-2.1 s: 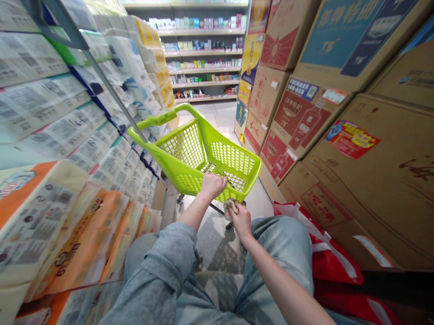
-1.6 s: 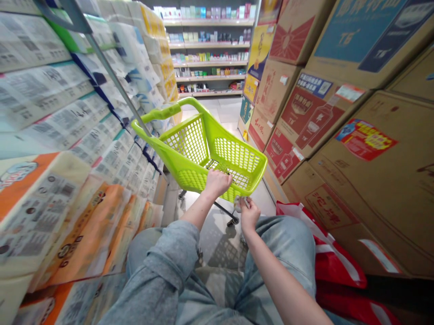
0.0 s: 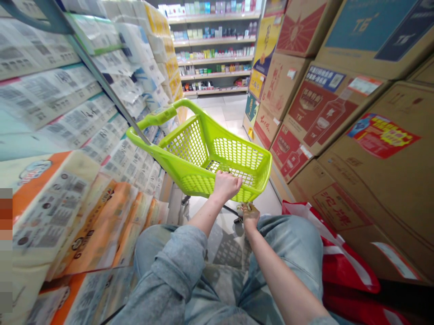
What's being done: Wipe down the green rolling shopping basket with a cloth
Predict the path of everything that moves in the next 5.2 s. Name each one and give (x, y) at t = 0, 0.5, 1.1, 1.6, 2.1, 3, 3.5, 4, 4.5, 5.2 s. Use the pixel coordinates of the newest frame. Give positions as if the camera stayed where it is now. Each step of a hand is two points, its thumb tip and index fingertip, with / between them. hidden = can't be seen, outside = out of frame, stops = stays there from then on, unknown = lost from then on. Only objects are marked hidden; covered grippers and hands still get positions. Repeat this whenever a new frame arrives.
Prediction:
green rolling shopping basket: (206, 159) (205, 159) (206, 159) (206, 159) (207, 159) (213, 156) (216, 158) stops
crumpled beige cloth: (249, 210) (250, 209) (273, 189) (246, 184) (246, 184) (233, 171) (257, 173) (224, 167) (253, 171) (286, 177)
left hand: (242, 178)/(236, 185) (241, 178)/(235, 186) (242, 177)/(236, 185) (243, 178)/(236, 183) (232, 176)/(230, 178) (226, 172)/(219, 170) (212, 169)/(209, 169) stops
right hand: (243, 203)/(242, 205) (244, 202)/(244, 205) (278, 187)/(275, 183) (247, 189)/(245, 185) (244, 189)/(242, 183) (238, 176)/(239, 169) (264, 178)/(262, 170) (231, 172)/(231, 166) (261, 178)/(257, 170) (283, 180)/(285, 180)

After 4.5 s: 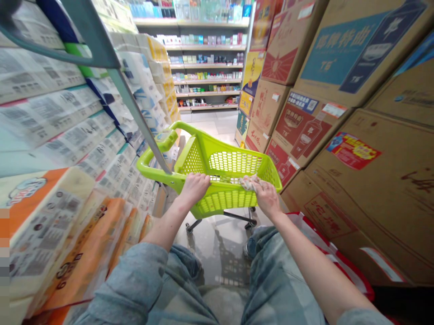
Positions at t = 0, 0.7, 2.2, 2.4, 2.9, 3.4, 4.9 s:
crumpled beige cloth: (249, 183) (279, 189) (261, 194) (259, 192) (252, 197) (246, 202) (251, 195)
right hand: (256, 190)/(252, 182) (277, 192)/(278, 192) (261, 197)/(261, 193) (256, 197)/(255, 195) unknown

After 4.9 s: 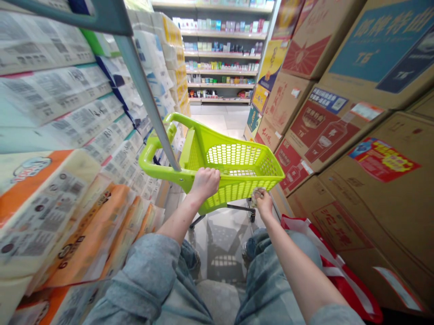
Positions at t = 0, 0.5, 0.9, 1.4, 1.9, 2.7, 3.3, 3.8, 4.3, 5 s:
crumpled beige cloth: (257, 195) (252, 189) (242, 189) (239, 192) (236, 189) (229, 196) (223, 198) (237, 193) (231, 196) (228, 209)
right hand: (257, 192)/(257, 190) (254, 187)/(253, 183) (242, 189)/(240, 185) (242, 189)/(239, 187) (234, 195)/(231, 187) (228, 200)/(225, 196) (223, 204)/(219, 199) (235, 197)/(232, 193) (229, 198)/(226, 193) (229, 204)/(227, 205)

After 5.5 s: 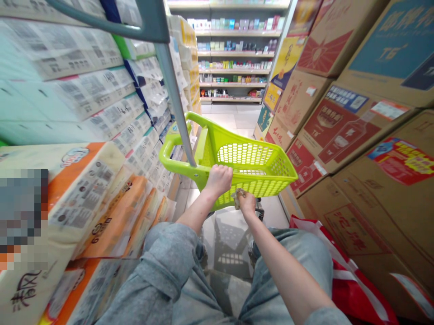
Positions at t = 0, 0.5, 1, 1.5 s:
crumpled beige cloth: (239, 197) (240, 167) (265, 172) hidden
right hand: (240, 192)/(237, 194) (241, 177)/(238, 168) (267, 179)/(263, 173) (263, 170)/(262, 168)

